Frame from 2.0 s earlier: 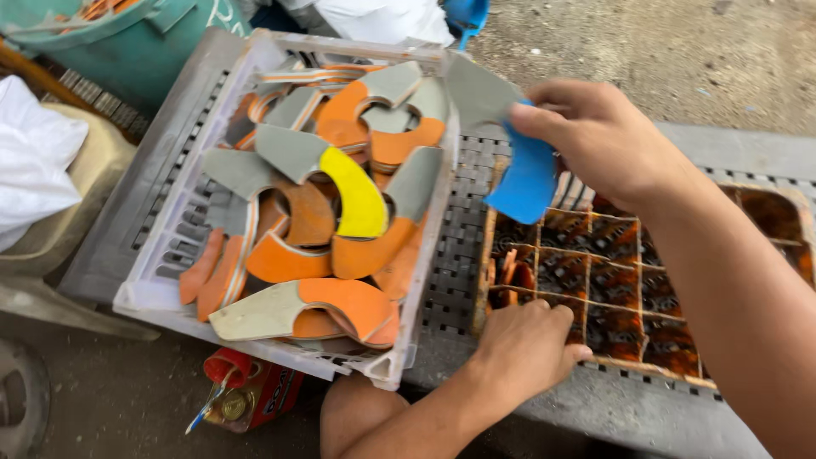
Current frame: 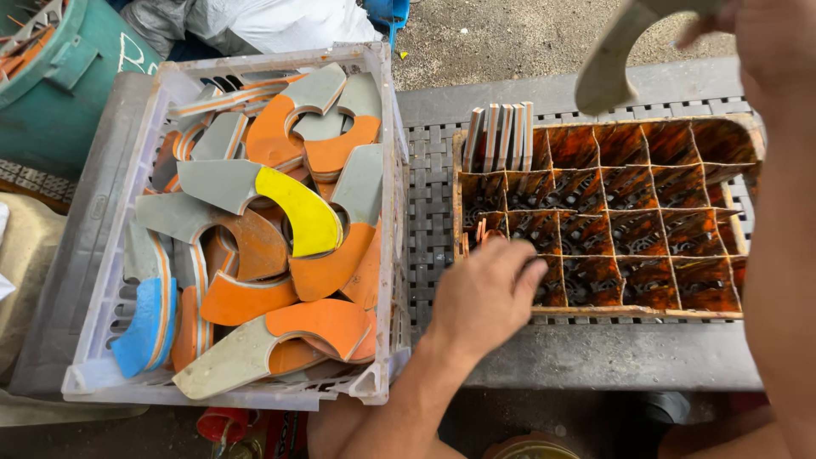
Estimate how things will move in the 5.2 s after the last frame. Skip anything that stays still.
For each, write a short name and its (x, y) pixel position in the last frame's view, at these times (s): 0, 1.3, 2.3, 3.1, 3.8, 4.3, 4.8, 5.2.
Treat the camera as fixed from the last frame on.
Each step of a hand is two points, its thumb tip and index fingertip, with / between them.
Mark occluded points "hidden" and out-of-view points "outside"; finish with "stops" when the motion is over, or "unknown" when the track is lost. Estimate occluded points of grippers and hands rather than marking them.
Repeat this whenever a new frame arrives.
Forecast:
gray layered knife-shaped foam piece: (625, 45) (496, 181) (588, 254) (593, 254) (583, 257) (615, 252) (637, 253) (639, 251)
curved orange foam cover: hidden hidden (613, 296) (614, 307) (610, 308) (619, 309) (626, 312) (625, 306)
left hand: (546, 264)/(533, 257) (491, 223)/(483, 194) (608, 283)/(605, 259) (615, 295)/(617, 276) (615, 297)/(615, 272) (619, 324)/(607, 305) (649, 362)/(613, 312) (649, 356)/(617, 305)
right hand: outside (480, 288)/(462, 249) (618, 276)/(613, 240) (623, 283)/(610, 236) (635, 362)/(618, 239) (640, 292)/(637, 267) (673, 297)/(654, 266) (674, 299)/(653, 264)

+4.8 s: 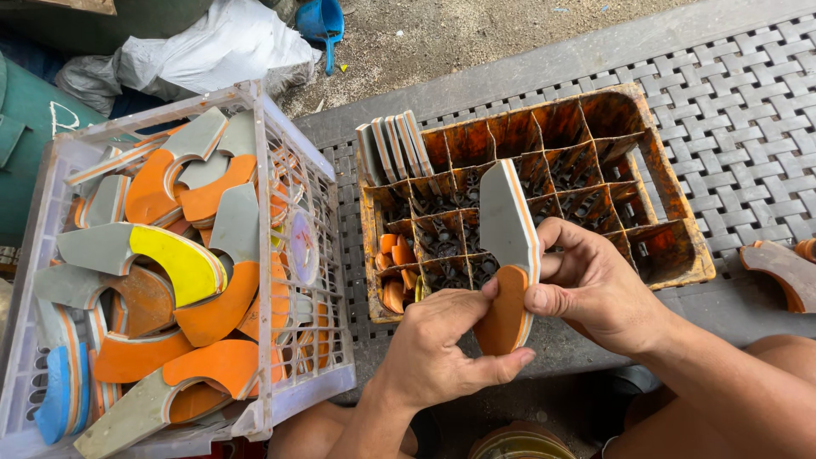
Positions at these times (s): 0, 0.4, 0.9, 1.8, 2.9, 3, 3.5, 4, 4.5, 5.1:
gray layered knife-shaped foam piece: (510, 252) (509, 251) (507, 247) (498, 280) (497, 255) (495, 254) (502, 256) (490, 251) (505, 258) (501, 240)
curved orange foam cover: (505, 312) (502, 308) (502, 293) (518, 311) (517, 303) (517, 304) (503, 308) (499, 299) (502, 300) (511, 297)
left hand: (527, 361)/(500, 312) (523, 355)/(499, 306) (508, 320)/(478, 272) (527, 332)/(537, 315) (514, 317)/(513, 304) (509, 316)/(507, 307) (538, 360)/(506, 312) (537, 334)/(486, 307) (520, 306)/(501, 305) (523, 363)/(506, 331)
right hand: (538, 294)/(529, 263) (539, 296)/(529, 261) (527, 295)/(515, 247) (534, 305)/(500, 253) (519, 282)/(523, 278) (512, 277)/(520, 277) (520, 274)/(529, 270) (511, 285)/(507, 250) (517, 279)/(513, 252) (521, 252)/(506, 239)

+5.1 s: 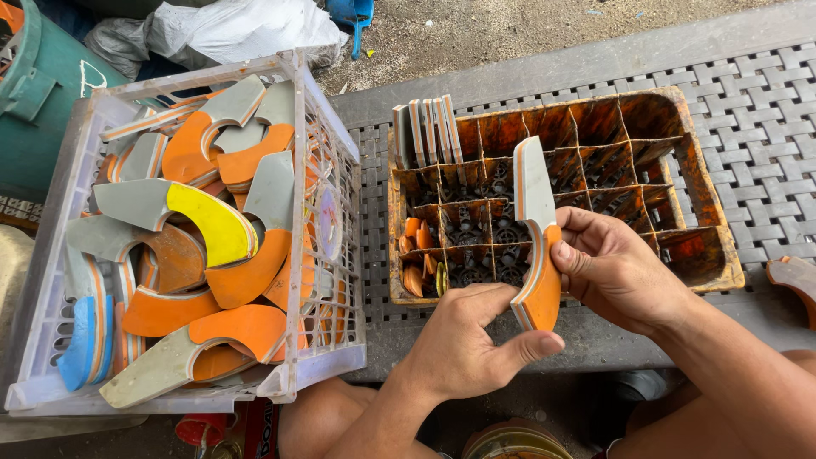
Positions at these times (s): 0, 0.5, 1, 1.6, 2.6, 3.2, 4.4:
gray layered knife-shaped foam piece: (538, 229) (515, 208) (362, 181) (336, 188) (388, 196) (500, 239) (519, 241)
curved orange foam cover: (544, 287) (509, 265) (364, 236) (346, 224) hidden hidden (511, 277)
curved orange foam cover: hidden hidden hidden hidden (576, 278) (574, 283) (529, 288)
left hand: (559, 350)/(538, 319) (521, 324)/(481, 241) (383, 245)/(360, 212) (357, 242)/(350, 209) (399, 246)/(394, 212) (501, 290)/(498, 256) (524, 303)/(514, 264)
right hand: (557, 243)/(539, 230) (517, 242)/(529, 218) (444, 258)/(423, 244) (433, 256)/(421, 257) (564, 242)/(550, 231) (569, 246)/(570, 247) (535, 282)/(533, 255)

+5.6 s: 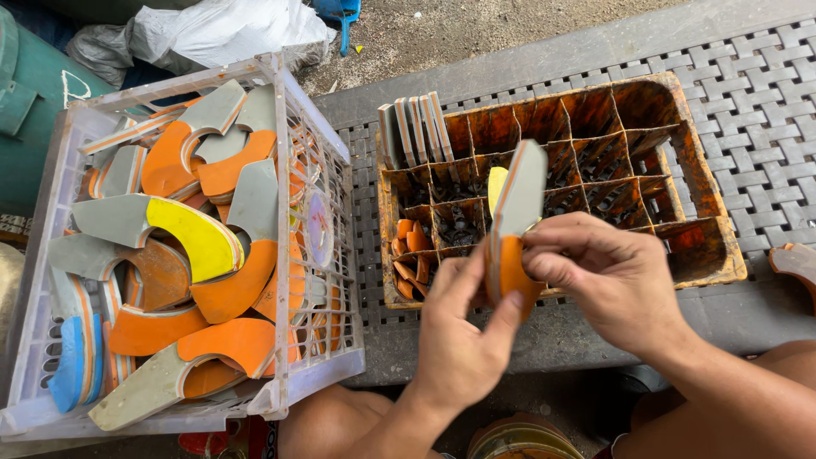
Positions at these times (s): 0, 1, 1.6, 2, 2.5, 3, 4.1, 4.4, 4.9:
gray layered knife-shaped foam piece: (513, 226) (545, 252) (544, 253) (544, 249) (526, 261) (522, 244) (549, 278) (414, 170) (224, 266)
curved orange foam cover: hidden (523, 277) (523, 275) (522, 273) (538, 312) (534, 294) (524, 330) (431, 227) (245, 330)
curved orange foam cover: (515, 277) hidden hidden hidden hidden hidden (534, 335) hidden hidden
left hand: (520, 299)/(496, 239) (531, 304)/(509, 295) (535, 301)/(522, 293) (534, 303)/(519, 292) (527, 309)/(524, 302) (546, 332)/(511, 305) (513, 289)/(545, 318) (528, 298)/(530, 310) (557, 379)/(534, 365)
right hand: (543, 268)/(539, 252) (532, 279)/(519, 253) (526, 280)/(516, 255) (526, 277)/(516, 249) (548, 275)/(522, 259) (541, 266)/(526, 244) (545, 336)/(508, 287) (424, 185)/(431, 148) (227, 245)/(251, 230)

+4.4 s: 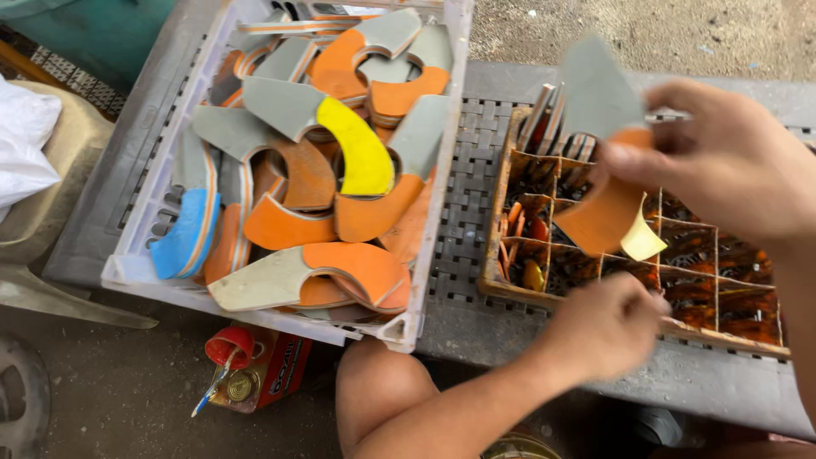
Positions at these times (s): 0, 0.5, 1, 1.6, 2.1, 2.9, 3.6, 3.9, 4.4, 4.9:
gray layered knife-shaped foam piece: (609, 140) (384, 174) (372, 210) stops
curved orange foam cover: (606, 204) (393, 244) (390, 262) stops
curved yellow foam cover: (640, 237) (640, 229) (640, 220) (647, 227) (591, 246) (592, 273) (592, 273) (592, 273) (646, 275) (710, 277)
gray layered knife-shaped foam piece: (607, 116) (607, 116) (607, 116) (607, 116) (607, 116) (604, 115) (722, 93) (635, 138) (567, 133) (665, 171)
left hand: (665, 306)/(646, 319) (657, 394)/(625, 374) (621, 399)/(592, 387) (571, 330)/(532, 315) (539, 309)/(510, 301) (571, 256)/(555, 249) (636, 212)/(606, 166) (653, 247)/(635, 213) (602, 210)/(588, 185) (665, 224)/(681, 211)
right hand: (616, 159)/(625, 124) (408, 152)/(425, 146) (619, 218)/(649, 203) (640, 264)/(656, 235) (582, 286)/(604, 201) (618, 109)/(642, 87) (763, 39)/(746, 20) (666, 146)/(652, 128) (596, 274)/(569, 279) (717, 243)/(704, 243)

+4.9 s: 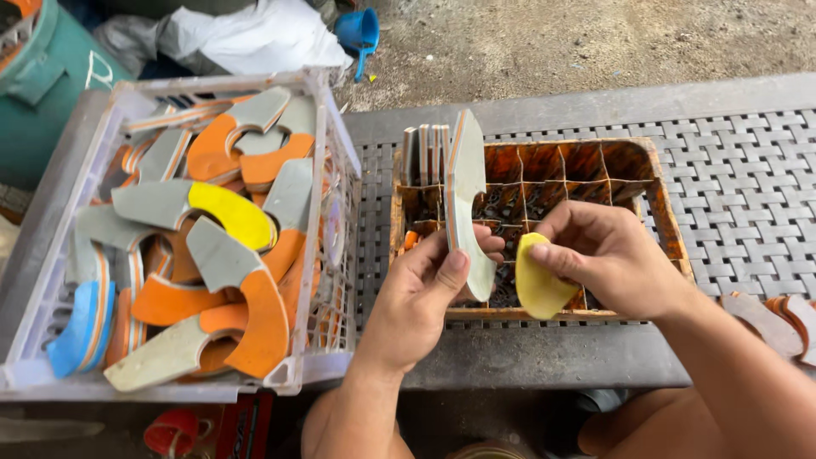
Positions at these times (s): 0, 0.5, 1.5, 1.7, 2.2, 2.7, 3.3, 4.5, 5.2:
curved yellow foam cover: (541, 277) (550, 266) (570, 242) (578, 253) (572, 253) (577, 264) (570, 315) (541, 282) (561, 298)
gray layered knife-shaped foam piece: (464, 204) (572, 225) (593, 202) (589, 202) (577, 205) (567, 220) (563, 244) (528, 240) (548, 250)
left hand: (463, 250)/(488, 233) (572, 301)/(574, 280) (589, 297)/(577, 256) (573, 298)/(566, 254) (570, 298)/(562, 254) (580, 305)/(536, 260) (569, 293)/(565, 281) (539, 287)/(547, 275) (560, 299)/(570, 293)
right hand: (536, 249)/(533, 248) (569, 277)/(557, 259) (610, 236)/(569, 209) (608, 238)/(562, 223) (596, 239)/(552, 227) (585, 249)/(563, 227) (568, 261)/(552, 237) (550, 345)/(543, 224) (563, 278)/(555, 247)

